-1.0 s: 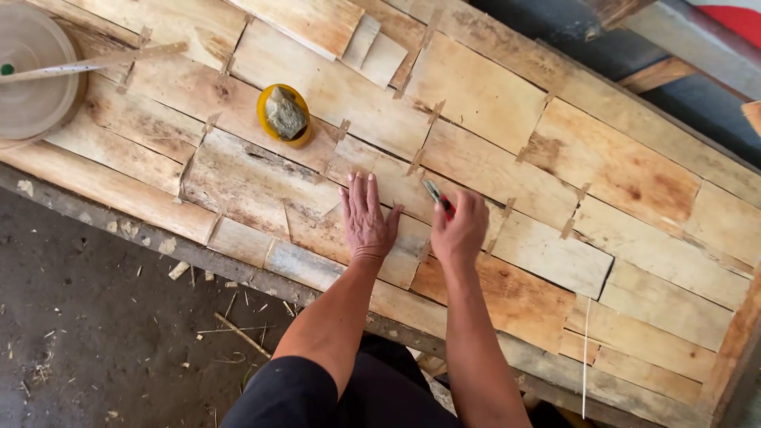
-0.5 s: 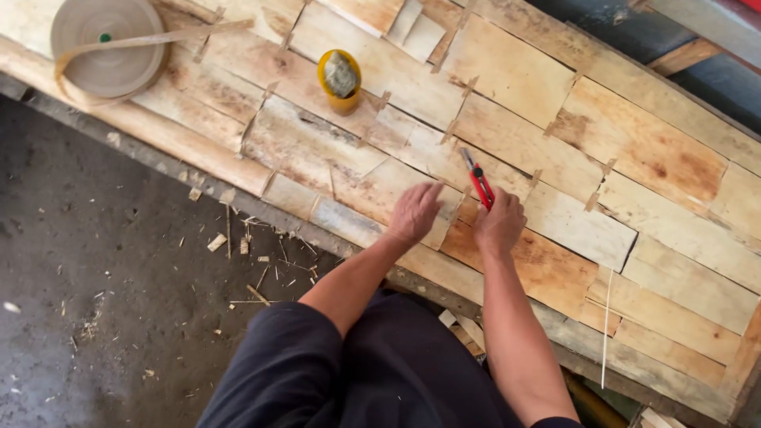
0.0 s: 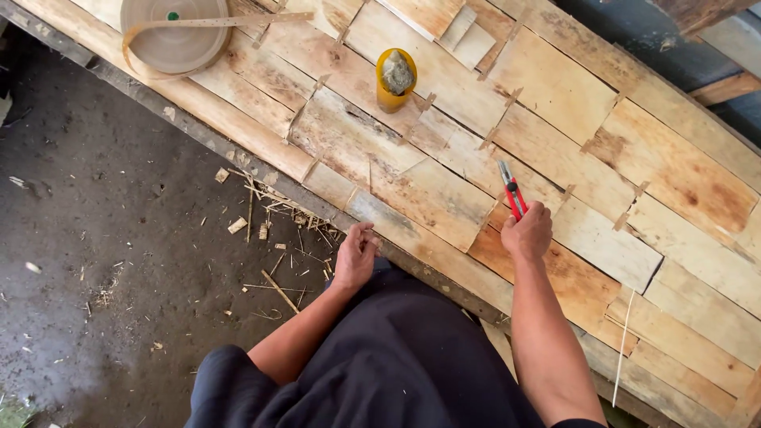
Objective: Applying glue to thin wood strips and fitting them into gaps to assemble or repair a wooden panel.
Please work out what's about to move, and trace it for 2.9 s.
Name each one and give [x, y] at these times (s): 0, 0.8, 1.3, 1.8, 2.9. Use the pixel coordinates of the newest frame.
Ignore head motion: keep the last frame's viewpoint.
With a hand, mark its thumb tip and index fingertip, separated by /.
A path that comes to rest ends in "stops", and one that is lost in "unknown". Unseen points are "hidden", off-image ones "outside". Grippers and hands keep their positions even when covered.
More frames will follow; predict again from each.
red utility knife: [512, 194] [445, 220] [455, 216] stops
left hand: [375, 238]/[373, 226] [406, 240]/[407, 221] [413, 239]/[412, 212] [413, 237]/[415, 209] [448, 220]/[463, 212]
right hand: [510, 216]/[528, 205] [447, 239]/[460, 216] [416, 245]/[414, 243] [413, 241]/[420, 236] [480, 246]/[483, 243]

